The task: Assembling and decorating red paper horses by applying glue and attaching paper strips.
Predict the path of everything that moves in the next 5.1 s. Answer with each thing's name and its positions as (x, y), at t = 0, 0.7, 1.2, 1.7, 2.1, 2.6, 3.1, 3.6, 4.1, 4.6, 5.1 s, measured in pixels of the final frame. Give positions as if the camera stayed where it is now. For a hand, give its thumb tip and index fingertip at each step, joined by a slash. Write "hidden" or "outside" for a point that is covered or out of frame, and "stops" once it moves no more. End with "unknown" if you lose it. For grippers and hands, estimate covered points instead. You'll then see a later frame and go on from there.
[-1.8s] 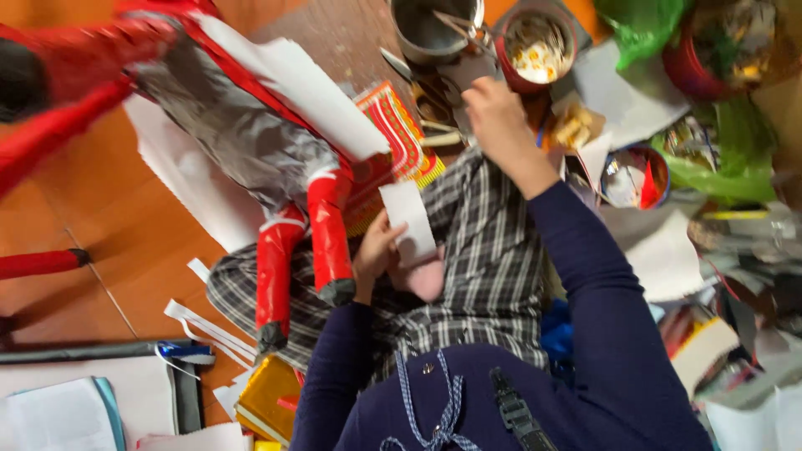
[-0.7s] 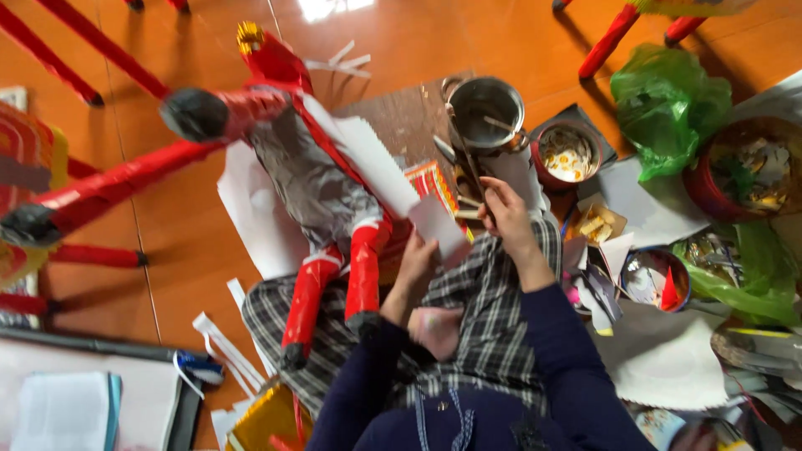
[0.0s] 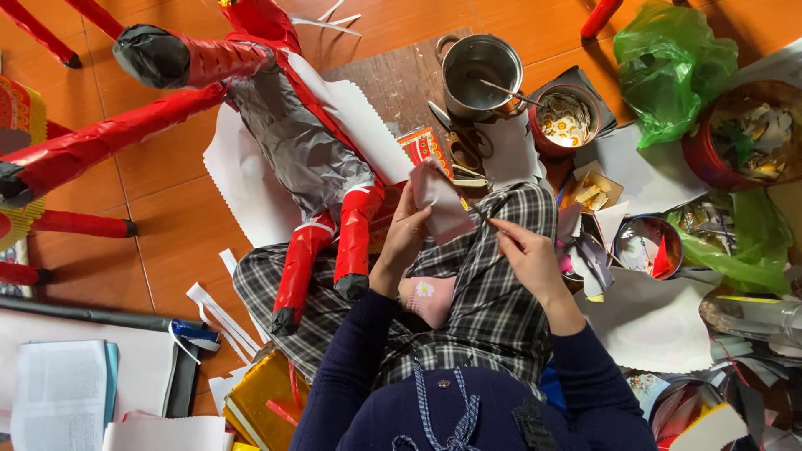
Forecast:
red paper horse: (297, 144) (297, 144) (297, 144) (297, 144) (297, 144) (297, 144) (297, 144) (301, 148) (278, 84) outside (349, 59)
red paper piece with white back: (440, 203) (433, 194) (429, 196) (430, 193) (434, 197) (430, 197) (450, 205) (462, 193) (456, 218) (432, 306) (380, 233)
thin wooden glue stick: (466, 200) (476, 221) (477, 233) (483, 227) (501, 225) (515, 185) (501, 110) stops
left hand: (431, 208)/(414, 175) (411, 191)/(427, 183) (410, 191)/(425, 185) (406, 187)/(422, 183) (410, 191)/(424, 187) (410, 187)/(426, 185) (426, 196)/(443, 201) (394, 235)/(373, 206) (292, 158)/(286, 110) (301, 117)/(271, 88) (355, 188)/(305, 151)
right hand: (501, 238)/(492, 224) (507, 255)/(501, 242) (506, 268)/(497, 256) (513, 262)/(505, 250) (520, 254)/(516, 242) (537, 225)/(533, 218) (469, 205)/(458, 204) (502, 197)/(499, 197) (496, 217)/(491, 221) (468, 287)/(461, 285) (389, 174)/(393, 179)

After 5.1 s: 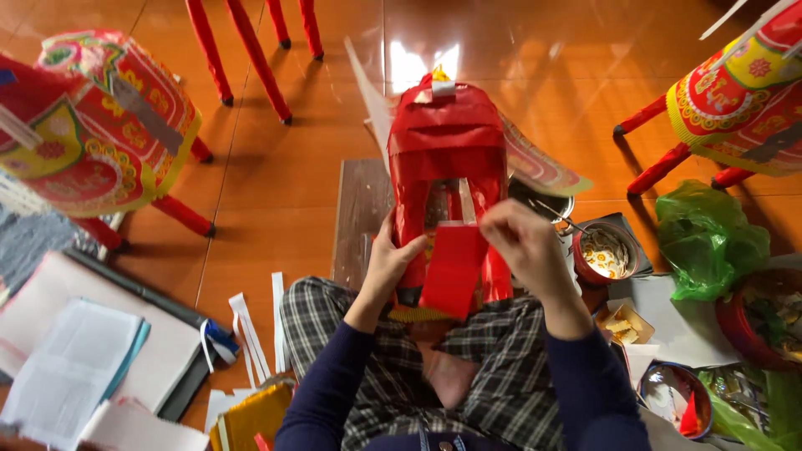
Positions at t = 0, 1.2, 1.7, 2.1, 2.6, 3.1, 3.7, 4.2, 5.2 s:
red paper horse: (447, 150) (459, 138) (466, 145) (475, 139) (471, 137) (472, 117) (434, 101) (434, 96) (415, 100)
red paper piece with white back: (454, 269) (461, 177) (466, 177) (465, 177) (467, 172) (455, 149) (420, 128) (426, 124) (409, 133)
left hand: (433, 237)/(400, 201) (445, 158)/(442, 134) (447, 166)/(446, 133) (458, 180)/(458, 143) (453, 185)/(462, 141) (422, 221)/(424, 214) (401, 205)/(416, 214) (402, 214)/(418, 221) (399, 226)/(408, 223)
right hand: (476, 226)/(476, 231) (469, 133)/(485, 134) (488, 196)/(493, 179) (465, 242)/(451, 230) (442, 208)/(439, 200) (449, 164)/(447, 179) (415, 147)/(424, 152) (409, 146)/(418, 152) (402, 162)/(408, 172)

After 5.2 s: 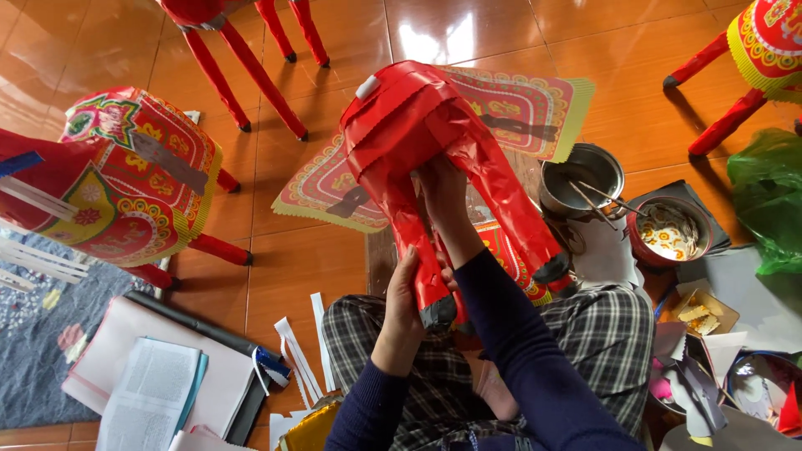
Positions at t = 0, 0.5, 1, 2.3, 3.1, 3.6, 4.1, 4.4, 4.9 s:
red paper horse: (407, 125) (401, 145) (402, 159) (452, 189) (455, 184) (448, 179) (453, 161) (444, 165) (414, 146)
red paper piece with white back: (416, 144) (434, 169) (436, 172) hidden hidden hidden hidden hidden hidden
left hand: (417, 250)/(428, 243) (426, 261)/(428, 244) (433, 273)/(430, 252) (424, 268)/(429, 262) (435, 268)/(422, 244) (403, 275)/(398, 265) (415, 265)/(413, 265) (409, 263)/(409, 261) (334, 247)/(327, 236)
right hand: (413, 176)/(421, 185) (435, 192)/(439, 189) (533, 221)/(489, 210) (490, 283)/(500, 269) (452, 348)/(435, 309) (474, 236)/(466, 199) (422, 13)/outside (428, 2)/outside (420, 83)/(429, 11)

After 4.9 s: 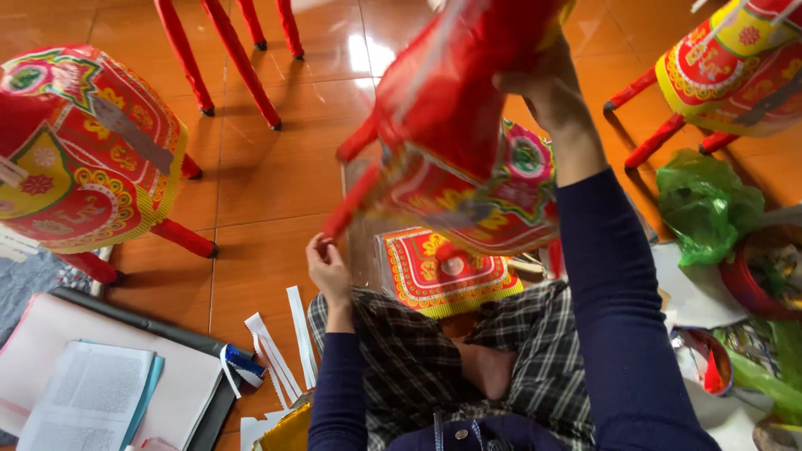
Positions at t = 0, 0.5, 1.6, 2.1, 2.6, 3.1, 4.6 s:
red paper horse: (464, 138) (453, 92) (459, 123) (496, 137) (506, 131) (501, 114) (504, 122)
left hand: (331, 245)/(324, 233) (386, 206)/(378, 195) (419, 253)/(409, 248) (487, 190)/(441, 130) (494, 185)/(438, 120) (477, 190)/(430, 136) (487, 209)/(500, 157)
right hand: (481, 78)/(498, 12) (478, 86)/outside (475, 249)/(498, 217) (513, 241)/(516, 229) (524, 192)/(539, 201) (519, 197)/(518, 207) (545, 216)/(540, 206)

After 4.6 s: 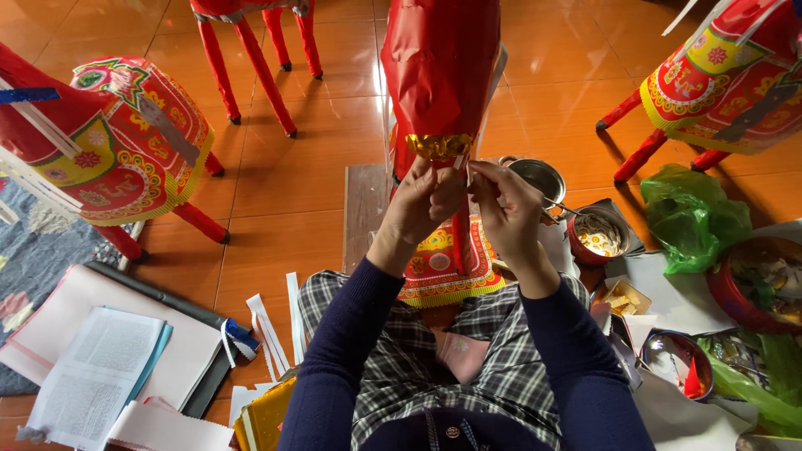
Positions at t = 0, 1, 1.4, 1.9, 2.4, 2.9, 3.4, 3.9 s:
red paper horse: (441, 98) (444, 94) (445, 81) (446, 91) (441, 93) (442, 98) (437, 97) (435, 95)
left hand: (433, 173)/(445, 131) (396, 146)/(377, 103) (413, 116)/(397, 73) (413, 131)/(390, 84) (399, 120)/(387, 84) (435, 160)/(416, 120) (423, 147)/(427, 122) (431, 145)/(431, 131)
right hand: (474, 174)/(466, 163) (453, 140)/(486, 87) (450, 151)/(475, 96) (457, 147)/(474, 95) (450, 123)/(497, 75) (445, 179)/(449, 181) (444, 143)/(446, 163) (445, 142)/(448, 154)

